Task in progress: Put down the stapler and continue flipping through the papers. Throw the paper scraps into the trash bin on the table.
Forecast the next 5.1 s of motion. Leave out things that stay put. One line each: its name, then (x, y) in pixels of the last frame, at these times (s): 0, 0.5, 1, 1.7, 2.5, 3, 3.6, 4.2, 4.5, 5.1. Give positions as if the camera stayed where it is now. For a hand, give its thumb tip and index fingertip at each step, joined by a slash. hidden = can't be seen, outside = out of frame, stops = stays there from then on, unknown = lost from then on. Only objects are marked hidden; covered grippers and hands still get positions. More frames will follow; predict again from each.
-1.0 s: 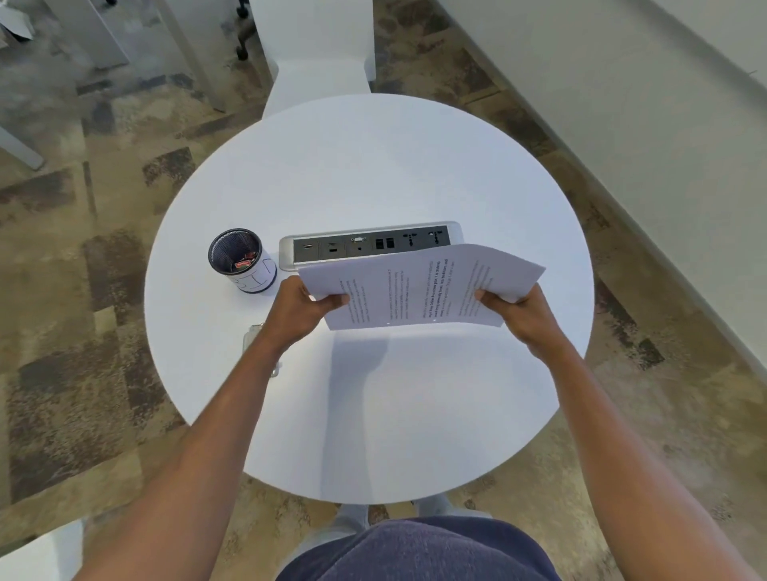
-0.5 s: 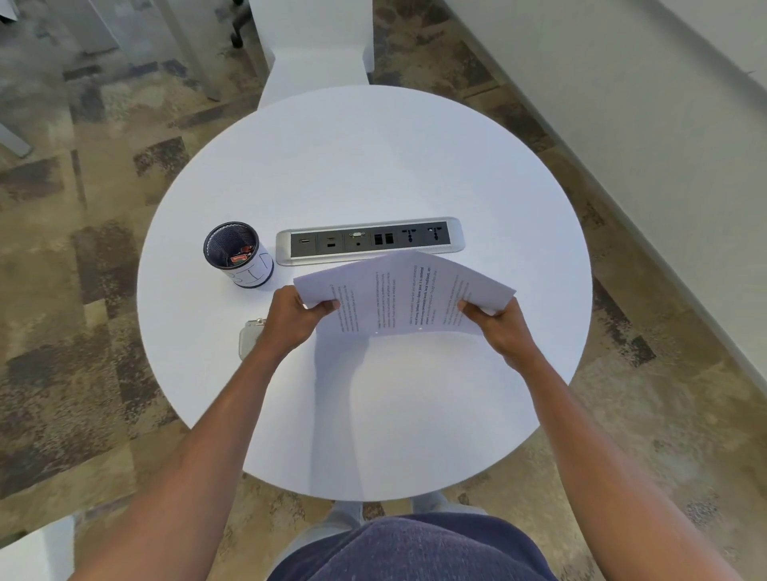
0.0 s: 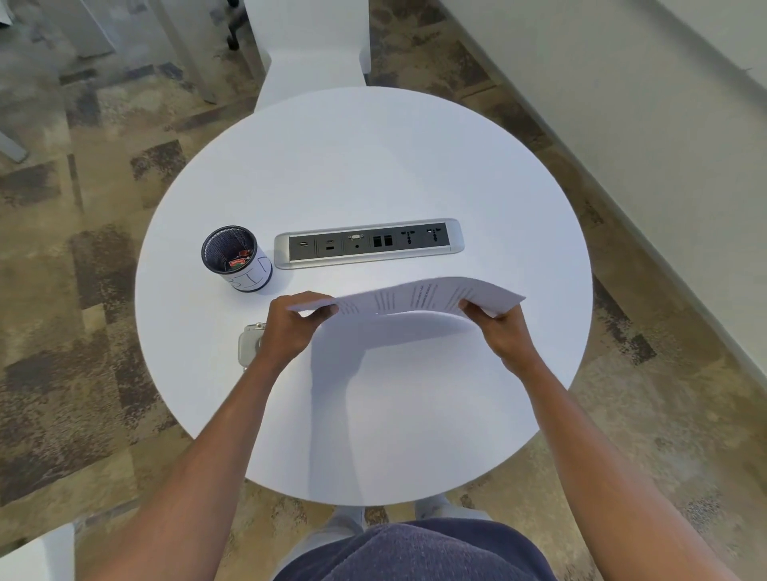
stack of printed white papers: (405, 296) (422, 260) (433, 286) (482, 313) (511, 331) (506, 331) (505, 330) (500, 325) stops
left hand: (331, 314)/(336, 308) (351, 242)/(351, 232) (397, 232)/(396, 226) (450, 222)/(450, 206) (456, 320)/(456, 327) (454, 320)/(450, 331) (448, 318)/(449, 323) (431, 323)/(434, 326) (368, 334)/(371, 328) (312, 368)/(312, 354)
right hand: (462, 304)/(462, 287) (474, 296)/(478, 277) (546, 302)/(540, 292) (533, 289)/(526, 293) (548, 314)/(543, 315) (542, 315)/(538, 317) (551, 312)/(562, 316) (530, 295)/(531, 280) (465, 297)/(460, 288) (372, 305)/(383, 299)

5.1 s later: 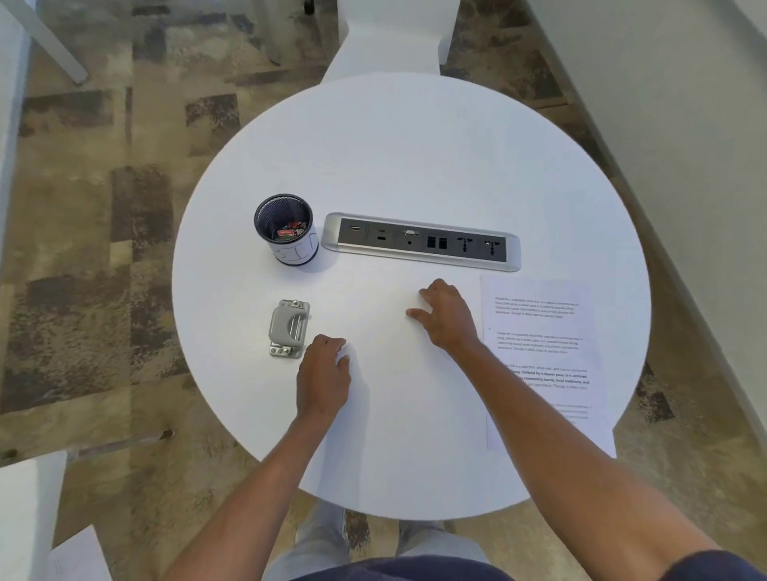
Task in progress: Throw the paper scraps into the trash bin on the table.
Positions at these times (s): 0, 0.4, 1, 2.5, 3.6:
left hand: (339, 360)/(342, 345) (343, 366)/(344, 361) (336, 375)/(346, 371) (260, 206)/(266, 215) (263, 216)/(272, 214)
right hand: (414, 308)/(425, 305) (424, 307)/(421, 314) (420, 306)/(417, 306) (306, 200)/(296, 209) (295, 214)/(289, 214)

